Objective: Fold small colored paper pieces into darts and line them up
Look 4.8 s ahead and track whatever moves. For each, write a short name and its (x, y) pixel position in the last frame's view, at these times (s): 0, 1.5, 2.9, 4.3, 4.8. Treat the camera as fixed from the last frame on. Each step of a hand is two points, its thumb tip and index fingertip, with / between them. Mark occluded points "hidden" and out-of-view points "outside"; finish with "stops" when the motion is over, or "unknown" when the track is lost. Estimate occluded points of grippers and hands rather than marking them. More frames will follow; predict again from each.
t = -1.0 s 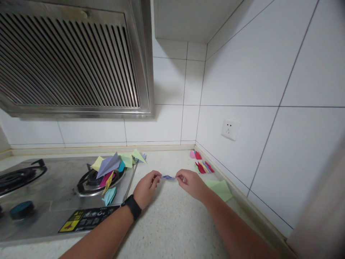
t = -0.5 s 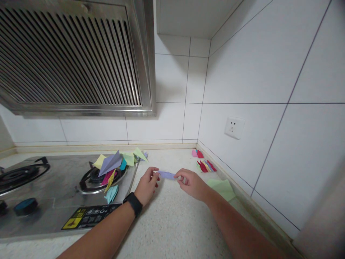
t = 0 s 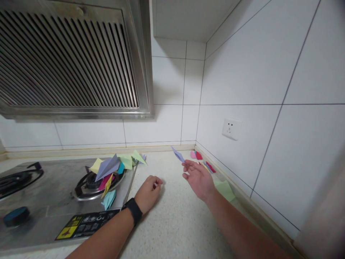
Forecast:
small purple paper dart: (178, 155) (195, 169) stops
left hand: (159, 185)/(162, 185) (163, 197)/(167, 195) (164, 197)/(167, 195) (149, 162)/(148, 159) (145, 165)/(142, 164)
right hand: (194, 165)/(187, 162) (193, 183)/(196, 177) (174, 194)/(169, 187) (173, 206)/(168, 191) (172, 206)/(169, 192)

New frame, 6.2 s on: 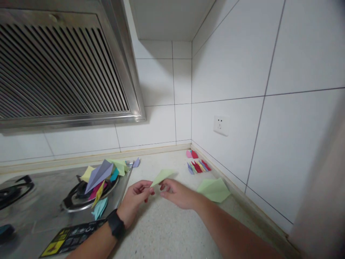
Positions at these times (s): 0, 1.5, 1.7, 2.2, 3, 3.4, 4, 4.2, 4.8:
left hand: (153, 188)/(154, 185) (155, 195)/(151, 197) (153, 190)/(149, 193) (151, 188)/(148, 191) stops
right hand: (161, 195)/(158, 187) (171, 172)/(173, 175) (172, 171)/(174, 174) (173, 171)/(175, 174) (173, 171)/(175, 174) (172, 172)/(175, 175) (173, 172)/(175, 175) (174, 169)/(176, 172) (177, 166)/(179, 169)

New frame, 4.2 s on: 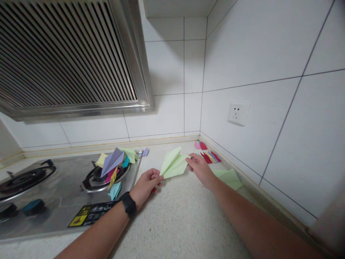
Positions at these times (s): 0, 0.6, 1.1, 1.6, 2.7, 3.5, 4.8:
light green paper airplane: (174, 164) (174, 163) (175, 164) (176, 166) (175, 168) stops
left hand: (164, 177)/(161, 177) (164, 175)/(160, 176) (164, 176)/(160, 177) (164, 177)/(161, 177) (160, 173)/(160, 171) (160, 173)/(160, 168) (158, 170)/(159, 169)
right hand: (186, 158)/(187, 162) (189, 156)/(190, 159) (191, 155)/(192, 155) (191, 159)/(188, 159) (186, 163)/(182, 165) stops

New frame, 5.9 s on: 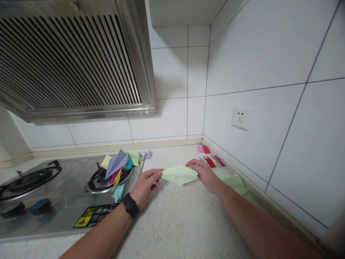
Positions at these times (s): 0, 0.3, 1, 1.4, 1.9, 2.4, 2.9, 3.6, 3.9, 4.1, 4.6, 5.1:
left hand: (162, 172)/(164, 172) (163, 173)/(165, 173) (165, 175)/(166, 172) (165, 176)/(165, 173) (163, 173)/(162, 171) (161, 173)/(161, 171) (161, 173)/(161, 169) (162, 174)/(161, 169) (162, 174)/(161, 169) (162, 174)/(160, 168) (162, 174)/(159, 167) (157, 170)/(158, 166)
right hand: (190, 166)/(187, 167) (189, 166)/(187, 166) (187, 169)/(186, 167) (188, 169)/(186, 167) (186, 172)/(184, 164) (187, 173)/(183, 164) (187, 174)/(183, 165) (186, 172)/(183, 165) stops

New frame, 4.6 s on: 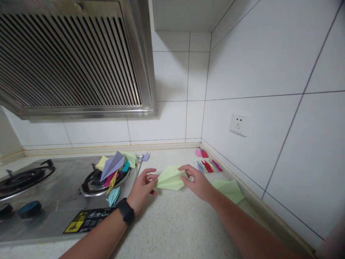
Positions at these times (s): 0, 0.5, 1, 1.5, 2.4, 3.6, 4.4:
light green paper airplane: (171, 178) (173, 178) (188, 178) (222, 187) (212, 193) (228, 192) (228, 192)
large purple paper airplane: (112, 165) (112, 165) (112, 165) (112, 165) (112, 165) (116, 159) (168, 178)
left hand: (159, 178)/(156, 170) (154, 173)/(155, 169) (154, 173)/(155, 170) (161, 179)/(162, 178) (166, 188)/(168, 191) (116, 168)/(113, 169) (167, 188)/(168, 185)
right hand: (183, 176)/(180, 171) (184, 174)/(181, 173) (197, 170)/(195, 171) (230, 176)/(228, 177) (222, 191)/(215, 192) (175, 195)/(168, 186) (171, 187)/(169, 186)

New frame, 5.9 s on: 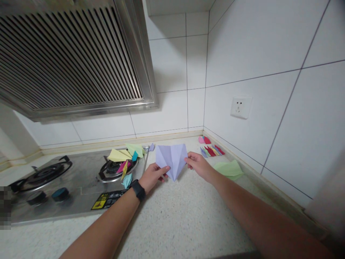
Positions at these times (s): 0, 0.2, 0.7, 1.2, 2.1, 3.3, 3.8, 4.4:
large purple paper airplane: (172, 159) (171, 162) (175, 169) (177, 159) (178, 155) (200, 152) (203, 154) (181, 162)
left hand: (170, 167)/(170, 170) (170, 168)/(170, 172) (172, 175)/(175, 168) (164, 162)/(164, 165) (163, 161)/(162, 160) (165, 165)/(166, 166) (167, 168)/(168, 171) (167, 168)/(168, 172)
right hand: (185, 159)/(186, 161) (184, 160)/(184, 153) (186, 161)/(183, 159) (186, 159)/(182, 156) (190, 156)/(190, 153) (201, 145)/(201, 148) (203, 146)/(203, 150) (191, 154)/(189, 155)

